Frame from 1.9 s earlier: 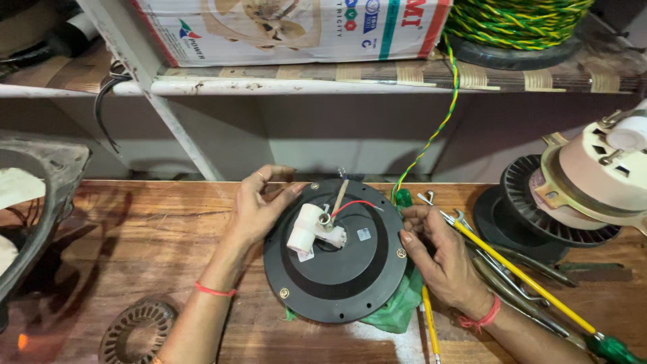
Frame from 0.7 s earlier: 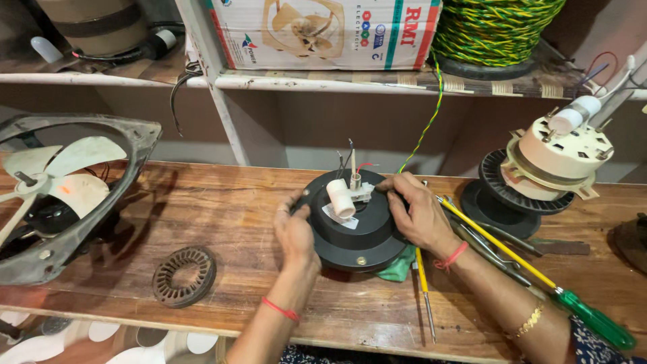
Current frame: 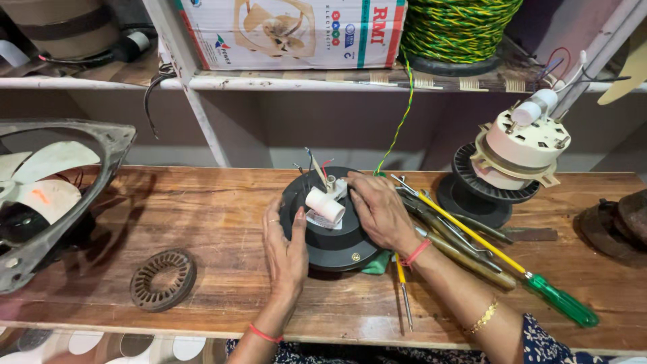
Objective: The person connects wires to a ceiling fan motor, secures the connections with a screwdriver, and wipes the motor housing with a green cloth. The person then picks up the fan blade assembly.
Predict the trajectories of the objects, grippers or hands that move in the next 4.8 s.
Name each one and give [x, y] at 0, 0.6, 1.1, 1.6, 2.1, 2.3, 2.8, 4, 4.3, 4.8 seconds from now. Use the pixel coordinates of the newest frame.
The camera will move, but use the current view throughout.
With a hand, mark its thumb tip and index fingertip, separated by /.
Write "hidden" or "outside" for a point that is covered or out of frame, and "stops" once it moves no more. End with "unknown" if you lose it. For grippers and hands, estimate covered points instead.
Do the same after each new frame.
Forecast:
black ceiling fan motor: [334, 217] [330, 216] [328, 214] [326, 213] [327, 214] [327, 214] [349, 214] [350, 216] [341, 217] [324, 219]
green cloth: [376, 266] [376, 266] [376, 266] [376, 266] [376, 266] [376, 266] [376, 266] [297, 255] [285, 254] [274, 261]
left hand: [300, 211]/[280, 197] [329, 225]/[299, 189] [360, 250]/[305, 207] [268, 196]/[267, 191] [263, 206]/[263, 201] [264, 200]/[272, 190] [312, 226]/[288, 214] [303, 221]/[300, 210] [280, 221]/[276, 219] [255, 203]/[253, 195]
right hand: [354, 195]/[349, 180] [344, 195]/[344, 184] [342, 182]/[353, 168] [337, 197]/[345, 171] [361, 188]/[363, 175] [371, 185]/[370, 173] [373, 174]/[365, 171] [394, 184]/[384, 172] [395, 196]/[380, 176] [375, 188]/[366, 178]

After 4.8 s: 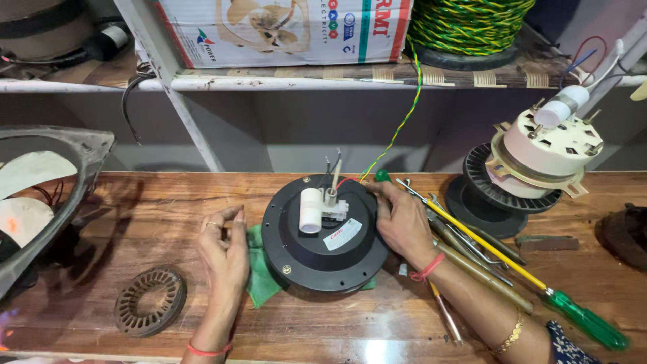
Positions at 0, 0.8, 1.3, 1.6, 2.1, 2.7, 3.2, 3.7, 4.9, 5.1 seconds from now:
left hand: [248, 216]/[246, 207] [272, 209]/[271, 204] [273, 212]/[272, 214] [279, 214]/[275, 211] [280, 213]/[275, 226] [275, 215]/[276, 224] [272, 215]/[274, 218] [270, 215]/[271, 217] [275, 215]/[274, 218] [279, 217]/[256, 201]
right hand: [380, 197]/[371, 186] [381, 192]/[384, 195] [378, 194]/[380, 197] [376, 188]/[377, 184] [378, 191]/[378, 191] [393, 184]/[386, 177] [388, 197]/[368, 181] [393, 189]/[384, 181] [387, 190]/[382, 179] [387, 189]/[383, 180]

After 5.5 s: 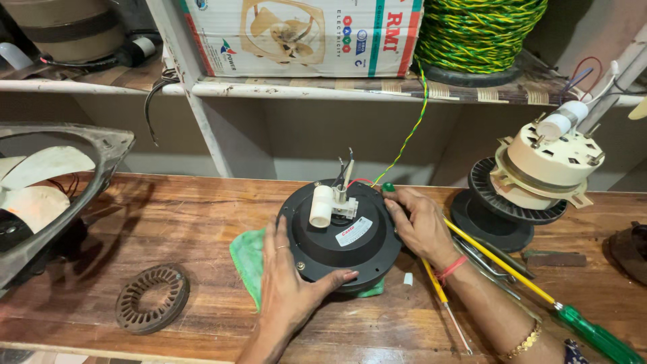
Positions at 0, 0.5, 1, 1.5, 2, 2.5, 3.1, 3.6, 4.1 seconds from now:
left hand: [350, 272]/[276, 215] [310, 263]/[297, 195] [326, 288]/[280, 208] [329, 215]/[327, 190] [318, 201]/[321, 185] [332, 214]/[332, 188] [301, 189]/[316, 187] [322, 216]/[319, 180] [322, 213]/[317, 180]
right hand: [390, 202]/[389, 194] [397, 195]/[410, 210] [392, 204]/[409, 213] [382, 202]/[376, 177] [374, 222]/[373, 194] [368, 235]/[369, 192] [383, 235]/[373, 198] [366, 248]/[362, 209] [365, 243]/[365, 204]

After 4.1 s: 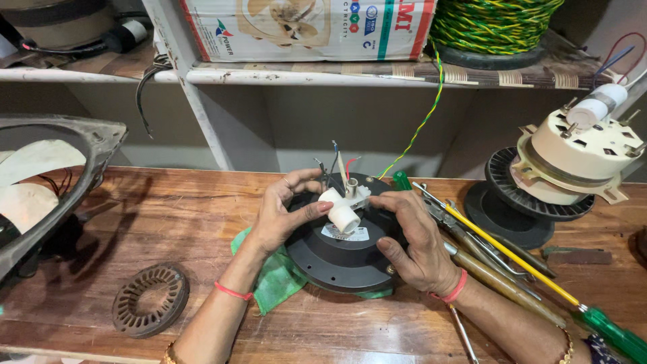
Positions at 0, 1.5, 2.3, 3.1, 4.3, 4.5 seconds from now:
long yellow screwdriver with green handle: [542, 279] [542, 279] [562, 287] [423, 207] [408, 221] [410, 203]
left hand: [328, 208]/[322, 172] [328, 209]/[322, 169] [327, 206]/[324, 172] [317, 205]/[310, 158] [305, 183]/[307, 182] [312, 189]/[309, 175]
right hand: [377, 242]/[375, 199] [373, 238]/[376, 190] [447, 215]/[451, 209] [330, 201]/[322, 175] [391, 227]/[401, 212] [417, 213]/[419, 205]

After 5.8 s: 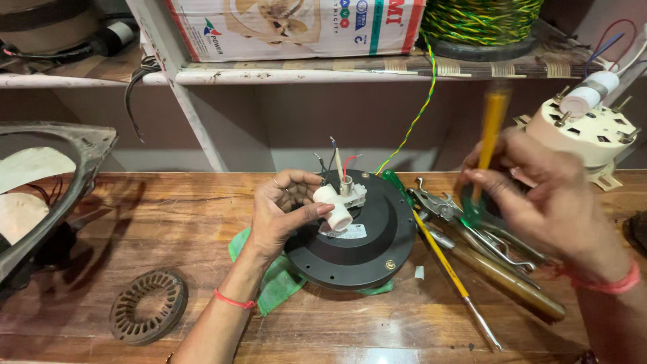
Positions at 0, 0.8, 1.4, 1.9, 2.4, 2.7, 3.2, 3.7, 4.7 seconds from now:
long yellow screwdriver with green handle: [488, 147] [472, 278] [464, 276] stops
right hand: [477, 176]/[470, 169] [453, 254]/[439, 247] [435, 192]/[433, 181] [438, 231]/[433, 203] [423, 195]/[431, 187] [427, 199]/[430, 191] [437, 204]/[420, 193] [439, 213]/[427, 202] [449, 183]/[442, 167]

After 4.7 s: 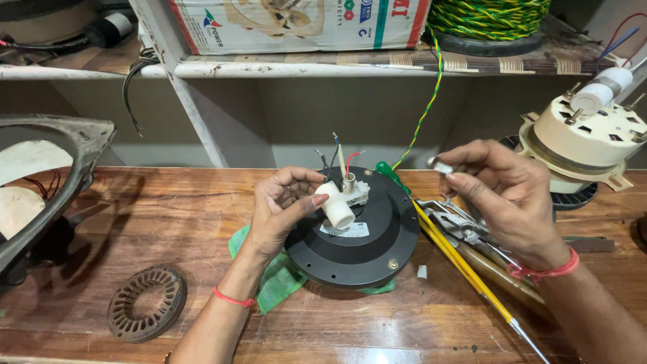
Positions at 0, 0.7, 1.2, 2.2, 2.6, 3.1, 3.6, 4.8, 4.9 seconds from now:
metal ring spanner: [483, 192] [468, 248] [453, 225] [469, 233] [463, 234] [432, 221] [477, 240] [479, 256] [473, 243]
left hand: [321, 198]/[321, 180] [348, 237]/[323, 175] [343, 225]/[328, 190] [353, 235]/[333, 177] [362, 238]/[326, 175] [351, 235]/[335, 173] [353, 221]/[313, 178] stops
right hand: [456, 180]/[449, 163] [406, 225]/[395, 216] [406, 233]/[398, 226] [405, 268]/[400, 260] [403, 273]/[398, 265] [400, 278]/[404, 273] [404, 246]/[402, 243] [405, 264]/[416, 262] [410, 265]/[417, 255]

